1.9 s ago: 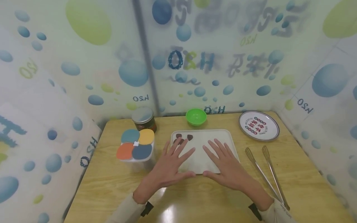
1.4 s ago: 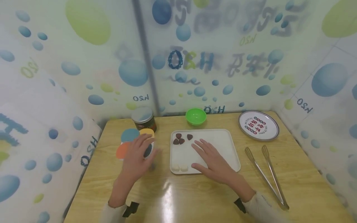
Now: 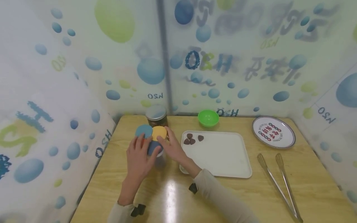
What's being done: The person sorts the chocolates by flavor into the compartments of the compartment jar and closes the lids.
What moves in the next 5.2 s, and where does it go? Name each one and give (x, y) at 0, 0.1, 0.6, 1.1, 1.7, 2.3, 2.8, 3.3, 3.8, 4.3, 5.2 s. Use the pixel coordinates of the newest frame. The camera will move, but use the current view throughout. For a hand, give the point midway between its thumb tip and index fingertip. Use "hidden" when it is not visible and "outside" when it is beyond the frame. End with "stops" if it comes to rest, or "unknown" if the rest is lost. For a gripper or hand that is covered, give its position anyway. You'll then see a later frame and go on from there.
metal tongs: (282, 186) (282, 186) (282, 186) (282, 186) (282, 186) (282, 186) (282, 186) (282, 186) (282, 186) (280, 180) (252, 169)
left hand: (152, 143) (152, 143) (145, 134) (147, 130) (151, 138) (152, 136) (146, 131) stops
right hand: (159, 131) (159, 131) (159, 143) (151, 158) (151, 151) (148, 153) (153, 157) (196, 161) (262, 172) (281, 188) (256, 181)

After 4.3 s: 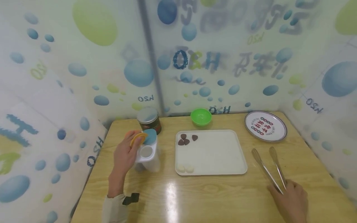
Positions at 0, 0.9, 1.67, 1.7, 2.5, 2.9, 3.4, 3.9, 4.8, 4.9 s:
metal tongs: (274, 174) (246, 166) (211, 173) (211, 173) (208, 168) (209, 171) (207, 170) (206, 171) (202, 167) (199, 163)
white chocolate: (190, 168) (190, 168) (190, 168) (190, 168) (190, 168) hidden hidden hidden (186, 158) (183, 154)
right hand: (276, 182) (251, 177) (219, 178) (218, 178) (216, 174) (218, 176) (215, 176) (214, 177) (211, 173) (208, 171)

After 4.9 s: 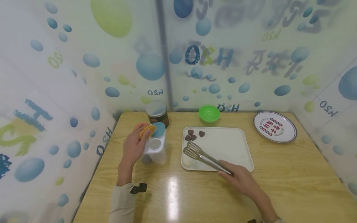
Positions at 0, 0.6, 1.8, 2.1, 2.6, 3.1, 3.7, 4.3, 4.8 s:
metal tongs: (207, 159) (173, 148) (221, 146) (208, 165) (203, 165) (203, 165) (203, 165) (200, 156) (178, 147)
white chocolate: (190, 149) (155, 142) hidden hidden hidden hidden hidden hidden hidden
white chocolate: (187, 163) (187, 163) (187, 163) (187, 163) (187, 163) (187, 163) (189, 161) (187, 149) (166, 140)
right hand: (214, 167) (183, 155) (224, 159) (217, 175) (212, 175) (211, 175) (210, 175) (207, 169) (186, 161)

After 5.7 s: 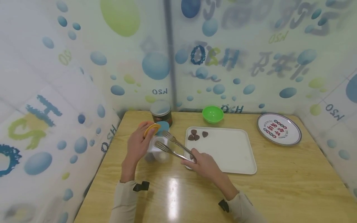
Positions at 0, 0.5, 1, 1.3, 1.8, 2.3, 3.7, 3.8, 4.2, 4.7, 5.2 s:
metal tongs: (177, 149) (192, 149) (214, 150) (234, 151) (266, 158) (282, 171) (286, 181) stops
left hand: (151, 127) (152, 127) (152, 126) (152, 127) (152, 127) (153, 127) (156, 132) (155, 132) (143, 129) (133, 136) (135, 128)
right hand: (184, 162) (195, 163) (216, 160) (235, 159) (269, 167) (282, 181) (216, 156) (202, 154) (171, 132) (166, 129) (168, 141)

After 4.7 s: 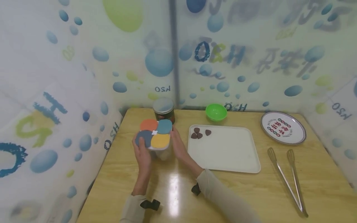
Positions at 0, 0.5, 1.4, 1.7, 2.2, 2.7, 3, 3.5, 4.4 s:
left hand: (136, 134) (138, 126) (137, 127) (141, 124) (159, 137) (163, 135) (164, 126) (159, 120) (159, 120)
right hand: (170, 127) (171, 139) (171, 134) (170, 141) (170, 139) (169, 138) (168, 140) (181, 149) (262, 163)

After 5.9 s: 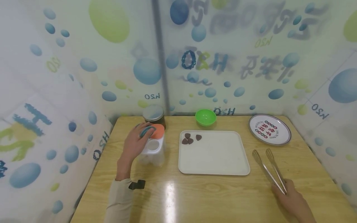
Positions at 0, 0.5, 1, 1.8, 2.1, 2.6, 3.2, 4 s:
metal tongs: (272, 173) (257, 163) (229, 153) (211, 146) (211, 147) (211, 145) (195, 145) (174, 153)
dark heart-shaped chocolate: (199, 137) (199, 137) (199, 137) (199, 137) (199, 136) (198, 134) (180, 133) (157, 143)
right hand: (275, 182) (261, 172) (233, 162) (216, 154) (216, 154) (215, 153) (200, 155) (180, 164)

